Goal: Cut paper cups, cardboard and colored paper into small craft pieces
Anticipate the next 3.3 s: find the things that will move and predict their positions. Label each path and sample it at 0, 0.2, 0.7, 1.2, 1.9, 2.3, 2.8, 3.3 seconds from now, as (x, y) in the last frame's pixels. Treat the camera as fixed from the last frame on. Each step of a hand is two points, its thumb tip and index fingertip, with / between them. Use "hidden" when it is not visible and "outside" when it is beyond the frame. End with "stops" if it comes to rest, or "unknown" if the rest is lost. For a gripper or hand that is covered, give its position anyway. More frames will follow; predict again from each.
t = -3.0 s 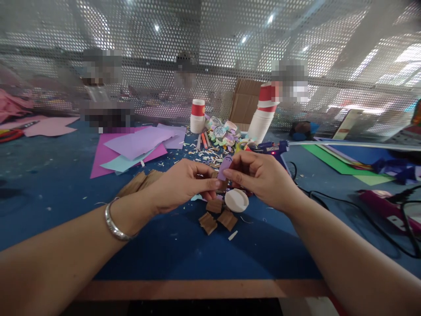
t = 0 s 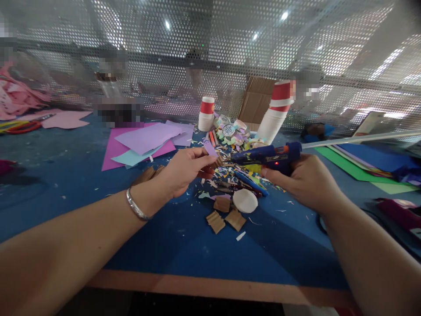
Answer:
left hand: (218, 156)/(217, 163) (219, 157)/(216, 164) (216, 158)/(215, 161) (215, 157)/(210, 151) (215, 159)/(206, 141) (218, 159)/(210, 143) (219, 159)/(212, 146) (218, 158)/(212, 147)
right hand: (262, 170)/(272, 177) (261, 171)/(267, 176) (261, 171)/(279, 180) (264, 168)/(275, 180) (264, 170)/(284, 183) (265, 171)/(285, 183) (267, 170)/(287, 186) (267, 171)/(289, 185)

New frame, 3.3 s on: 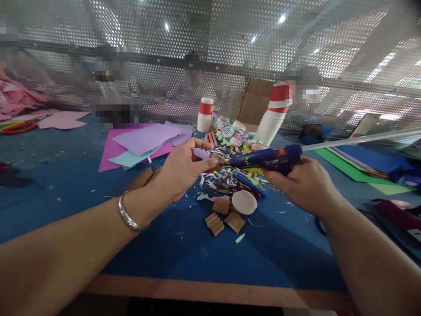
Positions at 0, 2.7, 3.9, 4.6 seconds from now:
blue hot glue gun: (272, 159) hidden (284, 153) (284, 153)

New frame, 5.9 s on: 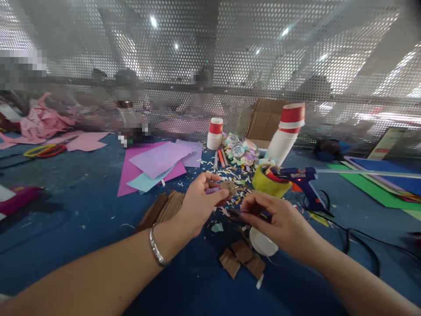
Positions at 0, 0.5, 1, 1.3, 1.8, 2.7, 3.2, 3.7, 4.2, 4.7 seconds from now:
cardboard piece with purple paper strip: (223, 189) (226, 194) (233, 193) (234, 197) (238, 202) (239, 201) (238, 201) (238, 202) stops
small purple paper cutout: (238, 213) (252, 205) (253, 196) (253, 195) (254, 196) (254, 196) (255, 197) (255, 198) stops
left hand: (229, 191)/(220, 181) (236, 196)/(225, 186) (242, 199)/(232, 190) (247, 205)/(238, 195) (251, 211)/(239, 200) (254, 202)/(239, 203) (253, 203)/(239, 203) (253, 203)/(239, 204) (252, 202)/(237, 205) (254, 208)/(238, 205)
right hand: (242, 213)/(245, 218) (246, 205)/(250, 209) (247, 195)/(251, 199) (248, 192)/(252, 198) (249, 194)/(253, 198) (247, 195)/(251, 201) (247, 196)/(251, 201) (245, 198)/(250, 203) (245, 198)/(251, 205) (245, 198)/(250, 206)

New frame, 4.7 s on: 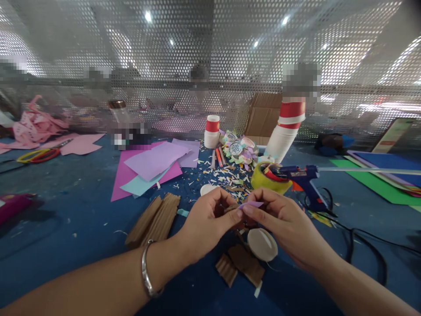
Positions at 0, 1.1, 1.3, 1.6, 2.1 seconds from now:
cardboard piece with purple paper strip: (232, 209) (230, 199) (230, 193) stops
left hand: (251, 214)/(234, 210) (229, 205)/(233, 195) (235, 200)/(224, 178) (241, 208)/(244, 207) (240, 199)/(239, 207)

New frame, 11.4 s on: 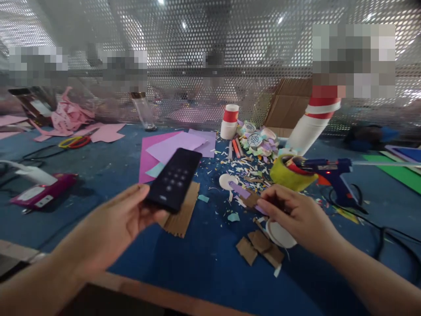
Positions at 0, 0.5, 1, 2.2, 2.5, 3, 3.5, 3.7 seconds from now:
black smartphone: (174, 179) (216, 244) stops
left hand: (155, 188)/(155, 191) (200, 276)/(201, 287) (193, 256)/(206, 259) (207, 265)/(222, 255) (204, 266)/(221, 247) (203, 275)/(222, 271) (203, 259)/(205, 236) (213, 270)/(204, 226)

